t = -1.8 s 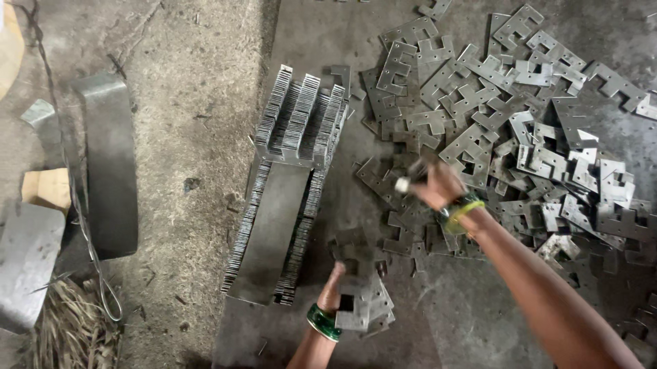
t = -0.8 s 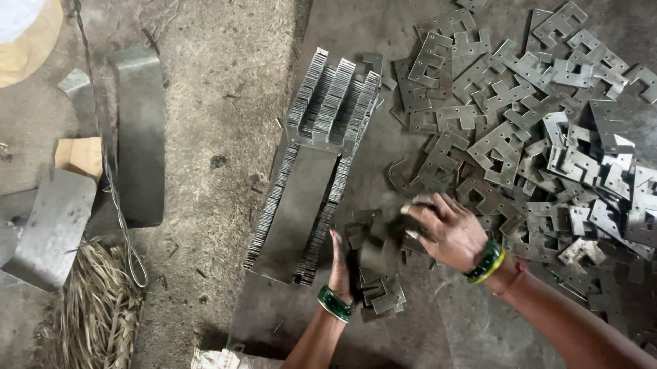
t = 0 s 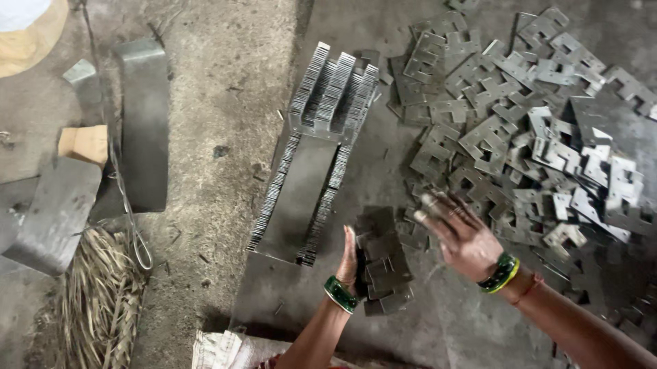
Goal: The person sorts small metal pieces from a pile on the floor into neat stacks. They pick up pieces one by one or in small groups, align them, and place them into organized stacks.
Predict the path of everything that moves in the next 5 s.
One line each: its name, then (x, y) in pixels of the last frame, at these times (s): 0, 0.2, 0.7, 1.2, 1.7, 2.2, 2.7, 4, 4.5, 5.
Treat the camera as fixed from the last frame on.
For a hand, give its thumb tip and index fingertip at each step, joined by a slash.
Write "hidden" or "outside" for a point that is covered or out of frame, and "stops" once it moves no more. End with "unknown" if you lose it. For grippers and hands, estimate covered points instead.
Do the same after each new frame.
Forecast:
bunch of E-shaped metal plates: (383, 261) (394, 266) (421, 304) (447, 278) (420, 301) (421, 287) (419, 295) (401, 285) (396, 279) (389, 287)
left hand: (343, 228)/(382, 229) (362, 234)/(398, 237) (418, 264)/(433, 264) (447, 265)/(444, 260) (419, 271)/(422, 266) (411, 262)/(425, 261) (410, 265)/(422, 269) (384, 256)/(402, 252) (381, 263)/(400, 260) (379, 262)/(390, 259)
right hand: (445, 230)/(423, 210) (449, 254)/(445, 235) (436, 300)/(430, 275) (454, 323)/(457, 314) (525, 259)/(528, 234) (511, 279)/(510, 263) (545, 222)/(534, 183) (466, 221)/(468, 206) (472, 219)/(472, 206) (471, 210)/(463, 199)

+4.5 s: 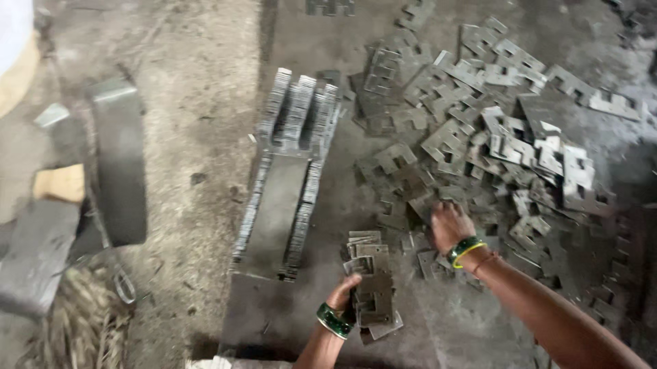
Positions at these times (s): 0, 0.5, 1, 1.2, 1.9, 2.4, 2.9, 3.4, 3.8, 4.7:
bunch of E-shaped metal plates: (374, 290) (369, 300) (369, 261) (359, 269) (373, 294) (395, 293) (400, 295) (401, 292) (396, 300) (390, 304)
left hand: (357, 276)/(376, 271) (357, 275)/(368, 272) (358, 262)/(367, 259) (350, 269)/(361, 267) (362, 281)/(379, 275) (379, 280)/(393, 278) (376, 276)/(400, 275) (381, 273)/(401, 268) (379, 283)/(403, 284) (369, 274)/(393, 275)
right hand: (439, 225)/(438, 213) (433, 216)/(426, 207) (324, 143)/(304, 119) (384, 183)/(374, 161) (473, 270)/(468, 250) (467, 277)/(466, 248) (478, 253)/(485, 238) (488, 261)/(481, 250) (466, 265)/(454, 241) (463, 273)/(450, 255)

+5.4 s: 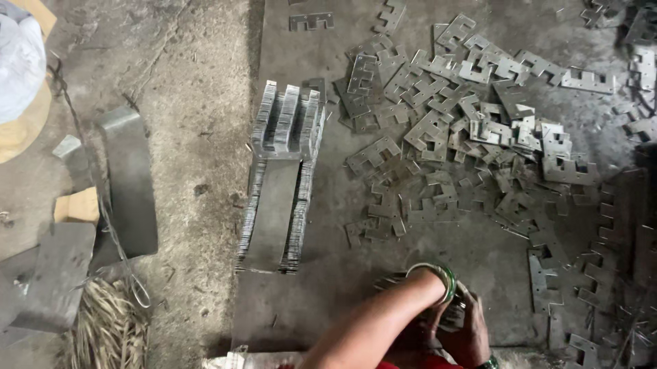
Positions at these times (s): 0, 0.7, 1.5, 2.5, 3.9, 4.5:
bunch of E-shaped metal plates: (436, 307) (429, 301) (429, 303) (415, 261) hidden hidden
left hand: (455, 307)/(439, 282) (393, 272)/(397, 263) (410, 283)/(410, 265) (416, 286)/(398, 255) (382, 176)/(371, 158) (385, 185)/(374, 169)
right hand: (424, 319)/(459, 280) (439, 318)/(455, 280) (432, 319)/(460, 281) (449, 329)/(472, 289) (450, 231)/(462, 214) (445, 223)/(455, 208)

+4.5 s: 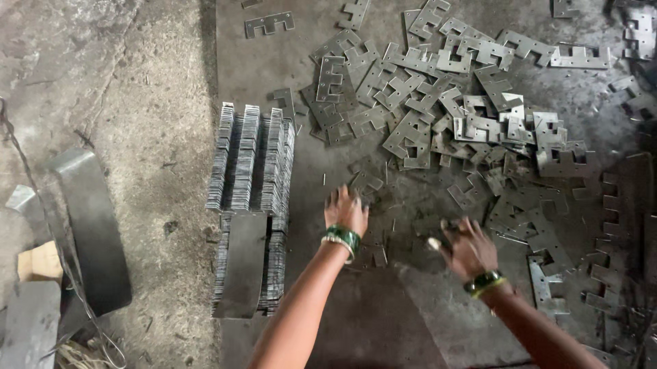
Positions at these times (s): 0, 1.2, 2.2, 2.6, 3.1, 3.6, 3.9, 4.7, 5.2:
bunch of E-shaped metal plates: hidden hidden hidden hidden hidden (373, 264) (373, 287) (369, 298) (368, 298)
left hand: (366, 207)/(352, 190) (368, 248)/(346, 221) (356, 207)/(342, 190) (361, 242)/(350, 240) (367, 282)/(344, 249) (376, 281)/(359, 254) (371, 263)/(375, 258) (360, 267)/(374, 269) (356, 274)/(370, 262)
right hand: (433, 243)/(443, 224) (414, 221)/(426, 187) (476, 238)/(456, 205) (487, 243)/(476, 229) (488, 253)/(481, 245) (480, 253)/(472, 246) (431, 265)/(433, 239) (425, 288)/(421, 264) (424, 291)/(420, 270)

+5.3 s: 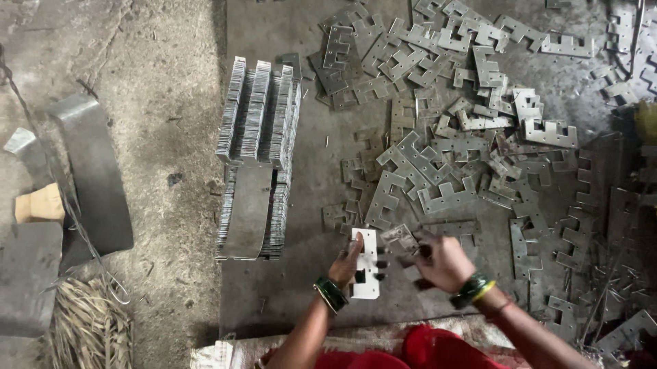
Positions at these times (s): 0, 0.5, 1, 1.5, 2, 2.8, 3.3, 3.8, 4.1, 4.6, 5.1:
bunch of E-shaped metal plates: (364, 264) (366, 269) (361, 265) (353, 266) (339, 260) (318, 267) (322, 263) (321, 259) (330, 266) (334, 258) (336, 264)
E-shaped metal plate: hidden hidden hidden hidden hidden hidden hidden hidden hidden (408, 159) (415, 178)
left hand: (352, 239)/(367, 238) (356, 243)/(358, 234) (354, 247)/(354, 231) (342, 240)/(349, 235) (320, 234)/(338, 232) (312, 251)/(315, 246) (298, 239)/(320, 240) (312, 249)/(316, 238) (320, 250)/(322, 248) (296, 237)/(334, 233) (307, 241)/(319, 234)
right hand: (419, 254)/(415, 234) (454, 238)/(450, 223) (459, 216)/(446, 199) (450, 204)/(437, 181) (390, 210)/(364, 198) (362, 210)/(346, 206) (347, 213)/(333, 193) (358, 227)/(357, 215) (389, 183)/(399, 168) (368, 214)/(379, 196) (415, 188)/(416, 175)

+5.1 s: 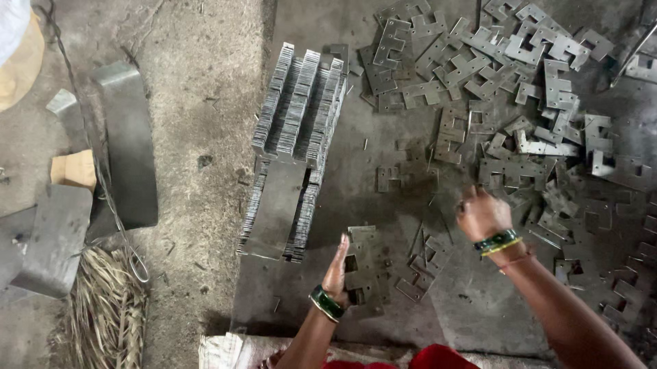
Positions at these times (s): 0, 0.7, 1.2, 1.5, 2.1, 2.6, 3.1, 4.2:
bunch of E-shaped metal plates: (365, 269) (381, 267) (382, 268) (377, 264) (373, 258) (353, 257) (348, 255) (364, 253)
left hand: (340, 241)/(351, 234) (370, 237)/(395, 250) (374, 236)/(389, 236) (361, 231)/(383, 233) (359, 228)/(378, 232) (325, 228)/(353, 228) (319, 226)/(349, 224) (331, 230)/(362, 226)
right hand: (463, 204)/(467, 189) (407, 273)/(405, 258) (387, 278)/(392, 256) (391, 284)/(399, 263) (394, 282)/(407, 251) (416, 215)/(422, 191) (427, 203)/(432, 183) (400, 206)/(408, 188)

